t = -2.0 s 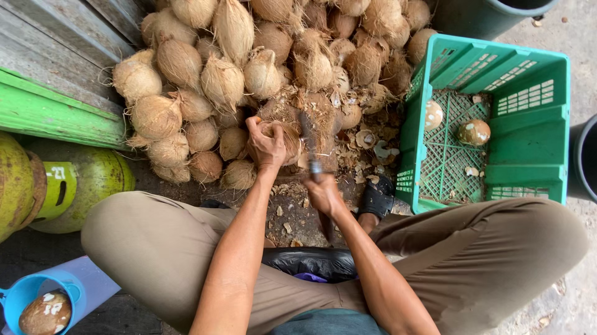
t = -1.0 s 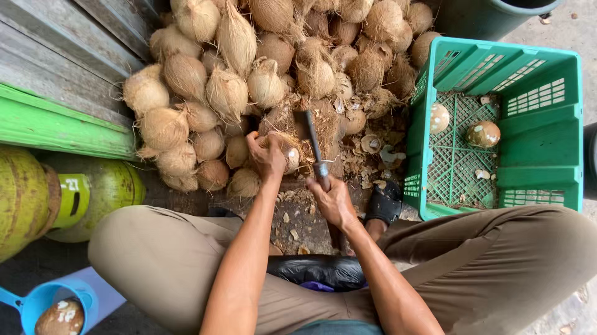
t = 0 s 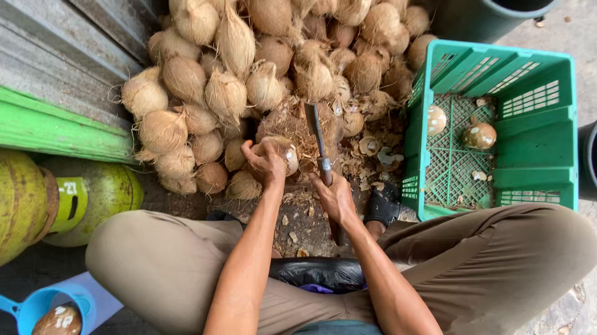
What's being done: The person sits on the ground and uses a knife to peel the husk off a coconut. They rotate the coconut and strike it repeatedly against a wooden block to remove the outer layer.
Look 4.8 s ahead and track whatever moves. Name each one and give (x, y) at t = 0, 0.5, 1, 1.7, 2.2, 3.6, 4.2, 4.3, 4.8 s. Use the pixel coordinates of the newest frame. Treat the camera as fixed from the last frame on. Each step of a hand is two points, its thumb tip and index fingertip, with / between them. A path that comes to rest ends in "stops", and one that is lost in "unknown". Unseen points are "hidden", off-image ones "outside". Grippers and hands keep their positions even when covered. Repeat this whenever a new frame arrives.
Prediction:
cleaver with wooden handle: (325, 166) (322, 166) (320, 171) (317, 170) (321, 163) (326, 162) (312, 175) (317, 167) (316, 167)
left hand: (265, 133)/(253, 138) (271, 136)/(251, 134) (266, 129)/(248, 136) (269, 128)/(236, 134) (266, 126)/(255, 129) (268, 131)/(256, 128) (267, 128)/(254, 127) stops
right hand: (313, 170)/(323, 184) (312, 177)/(322, 191) (312, 183)/(323, 193) (308, 180)/(317, 194) (308, 174)/(320, 188) (311, 166)/(315, 182) (303, 181)/(313, 192) (305, 183)/(312, 193) (310, 183)/(314, 192)

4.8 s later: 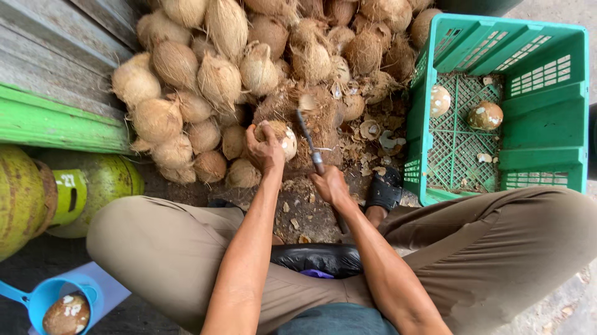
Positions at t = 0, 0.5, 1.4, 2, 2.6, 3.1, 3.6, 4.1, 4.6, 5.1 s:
cleaver with wooden handle: (317, 161) (314, 162) (318, 158) (319, 159) (328, 153) (331, 144) (338, 146) (312, 164) (314, 157) (317, 158)
left hand: (265, 123)/(252, 125) (270, 125)/(257, 131) (258, 128)/(256, 135) (261, 127)/(254, 133) (261, 125)/(249, 133) (266, 119)/(265, 128) (266, 119)/(262, 128) (264, 117)/(263, 128) (276, 128)/(258, 130) (259, 127)/(255, 132)
right hand: (311, 177)/(315, 186) (306, 173)/(308, 181) (309, 170)/(309, 177) (307, 169)/(315, 180) (318, 162)/(326, 174) (314, 164)/(324, 182) (315, 160)/(321, 174) (304, 180)/(306, 186) (303, 171)/(315, 184) (305, 173)/(310, 185)

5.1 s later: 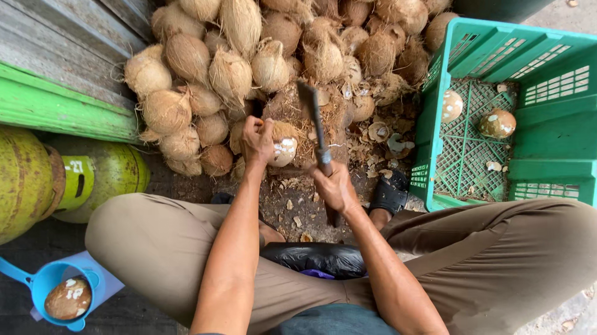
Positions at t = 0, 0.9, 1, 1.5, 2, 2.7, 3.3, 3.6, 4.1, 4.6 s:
cleaver with wooden handle: (324, 155) (312, 163) (316, 164) (313, 169) (311, 165) (319, 162) (322, 175) (320, 167) (325, 161) (338, 147)
left hand: (267, 121)/(263, 126) (272, 124)/(265, 130) (272, 124)/(267, 131) (279, 132)/(258, 134) (279, 133)/(259, 125) (274, 129)/(255, 126) (268, 118)/(261, 113) (274, 117)/(257, 122) (273, 116)/(273, 127) (270, 119)/(271, 130)
right hand: (311, 170)/(316, 182) (304, 178)/(308, 187) (305, 172)/(308, 183) (306, 186)/(311, 197) (308, 181)/(312, 190) (310, 175)/(320, 186) (322, 189)/(324, 188) (311, 180)/(324, 191) (315, 172)/(324, 186) (319, 167)/(322, 181)

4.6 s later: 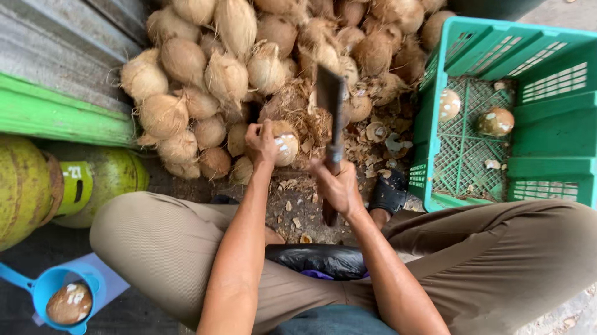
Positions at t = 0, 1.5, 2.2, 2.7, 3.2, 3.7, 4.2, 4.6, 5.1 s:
cleaver with wooden handle: (333, 149) (320, 160) (312, 164) (312, 164) (313, 164) (319, 156) (310, 167) (327, 153) (314, 160)
left hand: (265, 122)/(267, 133) (263, 123)/(264, 127) (267, 121)/(267, 121) (266, 125)/(268, 125) (266, 125)/(267, 128) (276, 130)/(259, 120) (275, 131)/(263, 128) (268, 129)/(260, 130) (271, 125)/(256, 127)
right hand: (315, 169)/(318, 182) (310, 169)/(313, 171) (304, 170)/(307, 183) (304, 170)/(310, 181) (309, 181)/(312, 189) (306, 170)/(316, 182) (308, 178)/(310, 187) (312, 162)/(316, 177) (305, 169)/(311, 181)

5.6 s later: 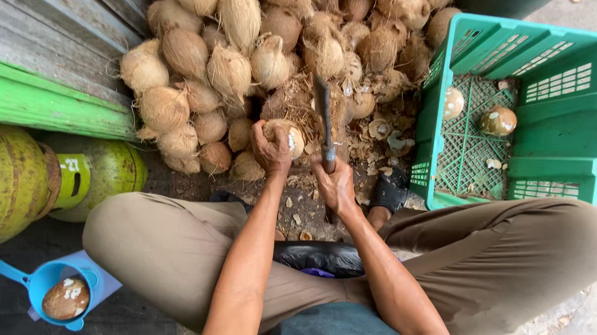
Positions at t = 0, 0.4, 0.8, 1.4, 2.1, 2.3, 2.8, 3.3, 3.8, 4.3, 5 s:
partly shelled coconut: (282, 140) (282, 142) (282, 147) (280, 137) (281, 134) (283, 131) (283, 138) (283, 135) (281, 133) (264, 139) (278, 142)
cleaver with wooden handle: (328, 152) (321, 159) (320, 171) (319, 159) (343, 139) (320, 154) (316, 158) (318, 155) (314, 158) (322, 156) (314, 160)
left hand: (275, 127)/(267, 126) (275, 129)/(265, 127) (278, 128)/(267, 126) (271, 108)/(270, 122) (270, 111)/(271, 123) (273, 102)/(272, 116) (270, 115)/(272, 124) (274, 109)/(272, 121) (276, 109)/(271, 121) (248, 114)/(253, 133) (274, 125)/(261, 121)
right hand: (316, 165)/(317, 174) (313, 172)/(316, 179) (313, 177)/(319, 186) (306, 167)/(317, 181) (319, 158)/(323, 175) (305, 162)/(316, 177) (307, 169)/(318, 177) (305, 165)/(313, 176) (307, 175)/(311, 181) (311, 169)/(317, 179) (305, 169)/(307, 179)

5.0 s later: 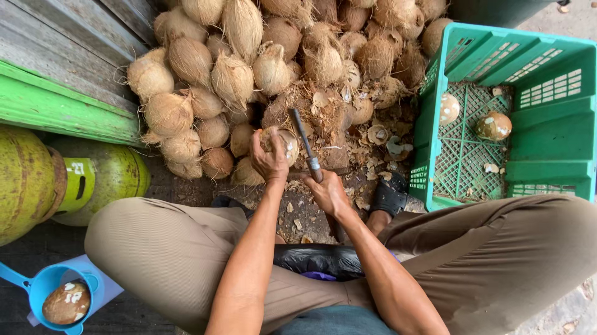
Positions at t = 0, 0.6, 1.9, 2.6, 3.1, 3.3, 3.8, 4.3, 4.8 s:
cleaver with wooden handle: (313, 165) (323, 160) (321, 167) (321, 155) (320, 159) (316, 173) (315, 166) (310, 169) (318, 167)
left hand: (274, 131)/(261, 129) (269, 136)/(257, 133) (277, 136)/(264, 131) (272, 135)/(258, 134) (273, 135)/(259, 134) (274, 134)/(262, 134) (268, 128)/(259, 141) (266, 129)/(256, 135) (266, 133)/(262, 137)
right hand: (304, 174)/(307, 184) (313, 171)/(319, 181) (312, 181)/(318, 191) (308, 164)/(315, 177) (311, 171)/(315, 181) (305, 178)/(313, 189) (310, 181)/(312, 187) (303, 176)/(307, 187) (310, 181)/(314, 190)

